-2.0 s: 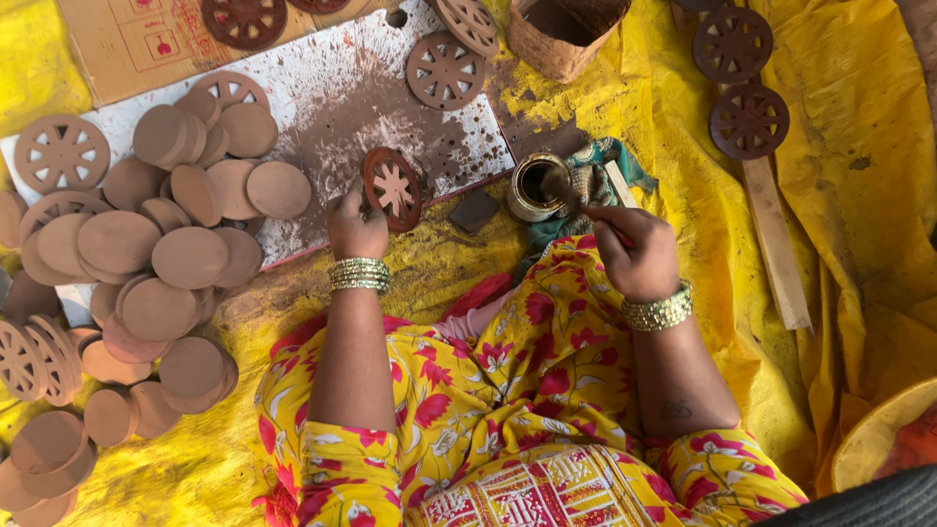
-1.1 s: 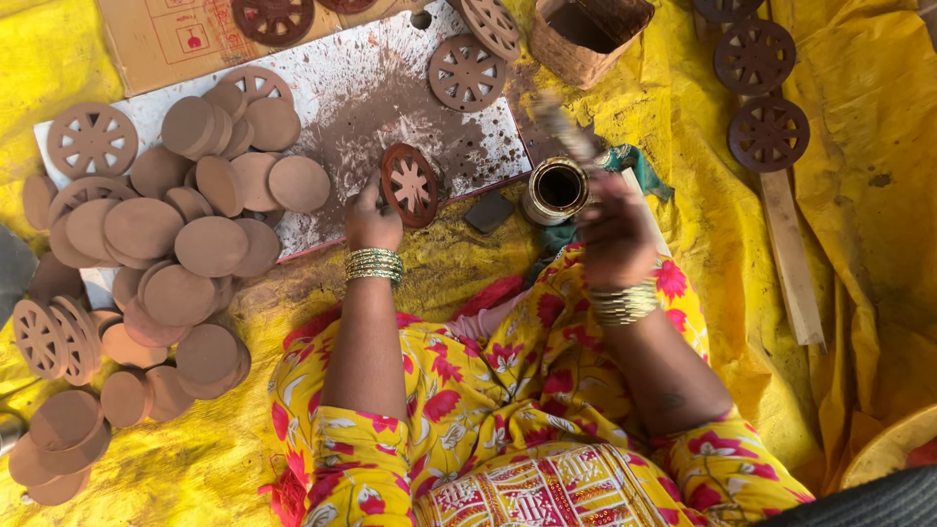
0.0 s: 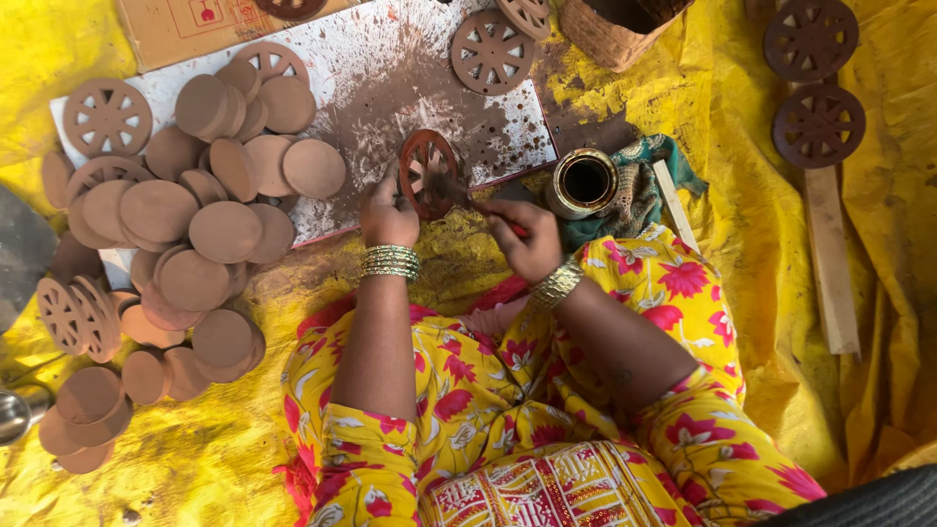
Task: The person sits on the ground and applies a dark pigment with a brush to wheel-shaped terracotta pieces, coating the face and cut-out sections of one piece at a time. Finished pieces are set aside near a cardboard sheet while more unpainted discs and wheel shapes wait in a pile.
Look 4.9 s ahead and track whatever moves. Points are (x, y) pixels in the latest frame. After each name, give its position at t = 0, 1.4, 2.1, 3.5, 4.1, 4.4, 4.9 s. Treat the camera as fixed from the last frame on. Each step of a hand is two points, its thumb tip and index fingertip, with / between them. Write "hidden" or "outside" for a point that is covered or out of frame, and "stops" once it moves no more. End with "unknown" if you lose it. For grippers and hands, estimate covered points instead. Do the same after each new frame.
red-handled paintbrush: (477, 206) (489, 183) (476, 198) (471, 197) (480, 200) (465, 205) (478, 203)
right hand: (493, 219)/(484, 202) (498, 199)/(497, 180) (488, 215)/(480, 198) (489, 220)/(482, 201) (493, 218)/(485, 198) (481, 236)/(478, 212) (493, 227)/(488, 202)

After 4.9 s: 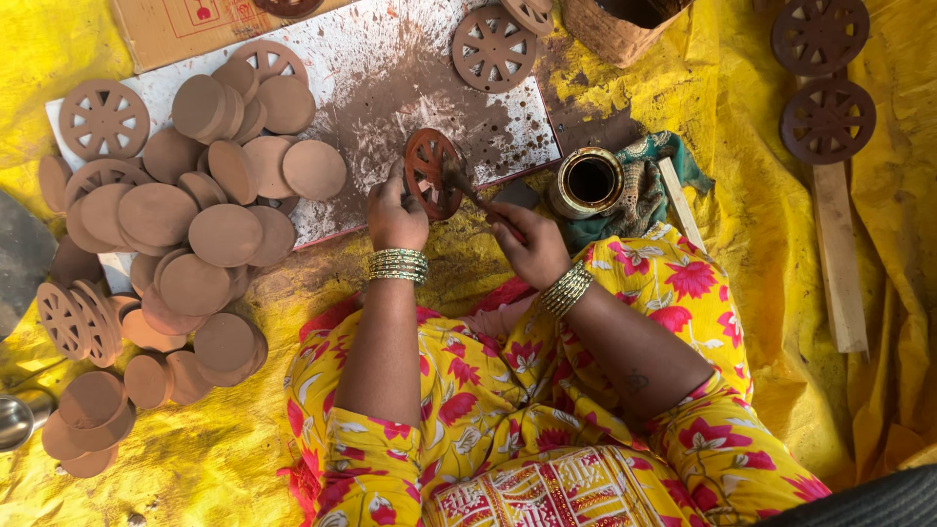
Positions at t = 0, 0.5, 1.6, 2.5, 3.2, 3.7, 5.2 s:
red-handled paintbrush: (480, 202) (480, 208) (468, 222) (479, 195) (485, 193) (484, 207) (484, 187)
right hand: (496, 226)/(491, 201) (498, 224)/(492, 205) (490, 237)/(478, 221) (496, 212)/(488, 195) (498, 212)/(493, 194) (498, 218)/(494, 203) (495, 210)/(491, 187)

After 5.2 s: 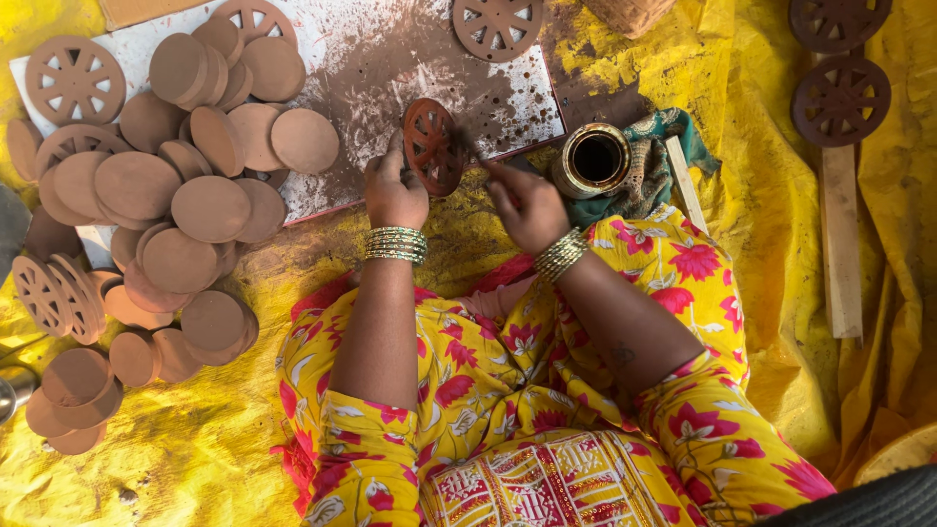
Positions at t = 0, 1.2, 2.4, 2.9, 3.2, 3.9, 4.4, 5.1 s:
red-handled paintbrush: (483, 164) (483, 199) (476, 202) (482, 191) (482, 182) (489, 163) (474, 186) (486, 183)
right hand: (494, 188)/(490, 164) (505, 216)/(495, 200) (490, 223)/(481, 199) (490, 216)/(486, 194) (494, 214)/(491, 186) (492, 191)/(494, 161) (490, 221)/(484, 189) (505, 218)/(494, 191)

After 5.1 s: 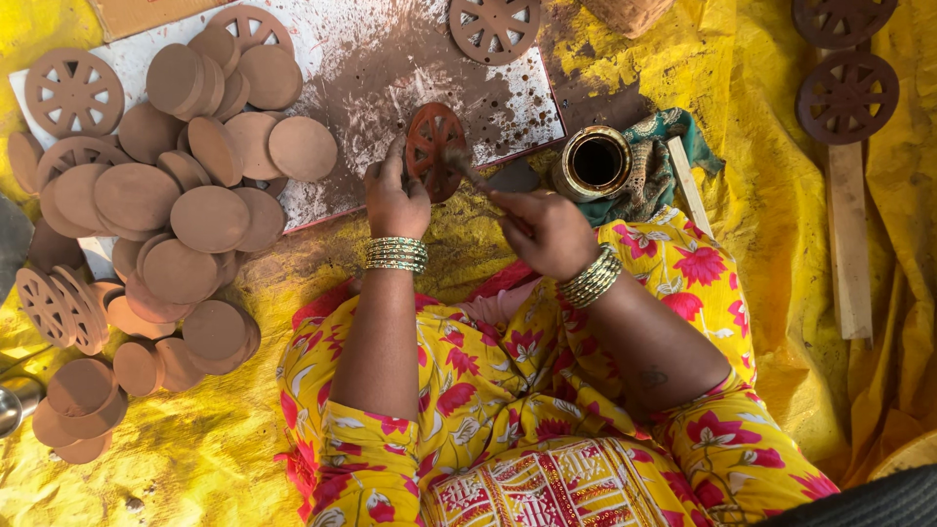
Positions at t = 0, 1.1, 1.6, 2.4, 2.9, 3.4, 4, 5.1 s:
reddish-brown terracotta wheel: (435, 151) (450, 223) (445, 227) (412, 163) (405, 162) (417, 158) stops
red-handled paintbrush: (486, 187) (522, 146) (517, 150) (464, 171) (456, 179) (515, 138) (496, 156) (505, 143)
left hand: (408, 183)/(396, 136) (419, 181)/(412, 172) (431, 206)/(407, 178) (396, 172)/(364, 142) (388, 175)/(354, 142) (403, 167)/(381, 142) (421, 170)/(409, 159) (418, 170)/(404, 156)
right hand: (506, 222)/(494, 195) (536, 177)/(529, 147) (530, 180)/(523, 149) (480, 207)/(474, 171) (462, 211)/(458, 183) (548, 143)/(527, 133) (539, 160)/(517, 151) (543, 151)/(523, 141)

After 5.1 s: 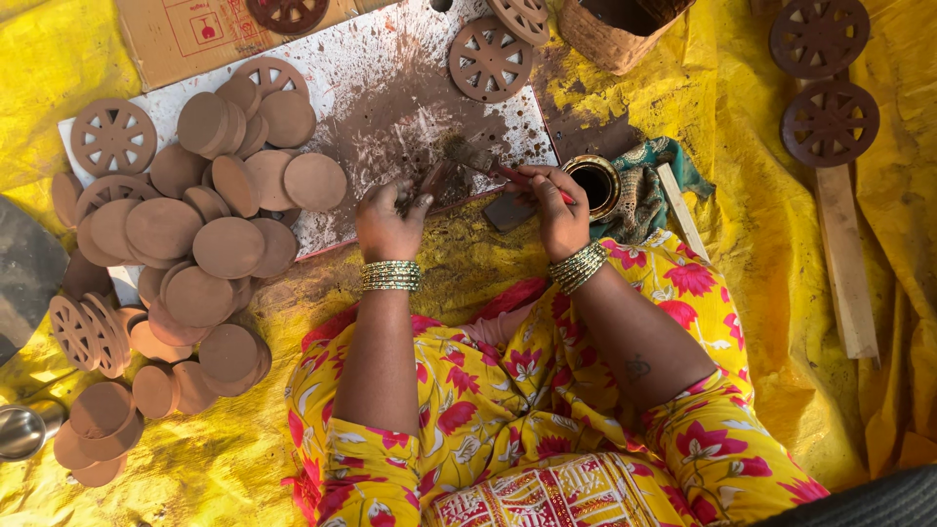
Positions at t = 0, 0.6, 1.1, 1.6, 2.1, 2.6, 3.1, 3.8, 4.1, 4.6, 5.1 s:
reddish-brown terracotta wheel: (427, 186) (431, 189) (431, 186) (418, 207) (413, 214) (417, 190) (413, 194) (406, 191) (405, 193) (393, 193) (388, 197)
red-handled paintbrush: (505, 173) (503, 182) (518, 171) (477, 206) (476, 209) (497, 184) (493, 188) (486, 186) (483, 188) (455, 201) (451, 203)
left hand: (424, 200)/(410, 187) (423, 200)/(414, 192) (412, 197)/(402, 191) (417, 209)/(400, 207) (412, 223)/(398, 220) (405, 201)/(392, 197) (388, 205)/(382, 196) (378, 204)/(368, 198) (376, 201)/(368, 195) (368, 202)/(360, 199) (362, 203)/(353, 199)
right hand: (542, 179)/(522, 170) (535, 193)/(518, 185) (548, 178)/(530, 169) (505, 219)/(490, 207) (506, 218)/(489, 208) (526, 194)/(511, 181) (516, 196)/(500, 184) (507, 199)/(496, 184) (494, 197)/(489, 182) (464, 231)/(463, 200) (463, 239)/(458, 208)

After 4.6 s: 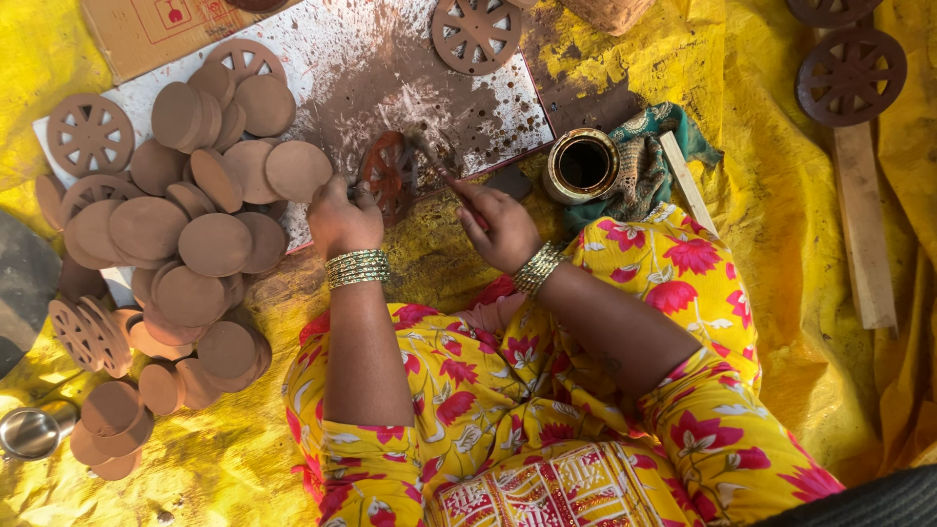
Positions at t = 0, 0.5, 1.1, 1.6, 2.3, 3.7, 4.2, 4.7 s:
red-handled paintbrush: (449, 181) (445, 185) (448, 185) (446, 197) (433, 217) (448, 194) (578, 186) (649, 191)
right hand: (461, 213)/(458, 180) (459, 221)/(452, 189) (468, 225)/(453, 192) (468, 237)/(454, 205) (462, 260)/(440, 228) (473, 232)/(457, 202) (607, 221)/(585, 202) (681, 223)/(652, 206)

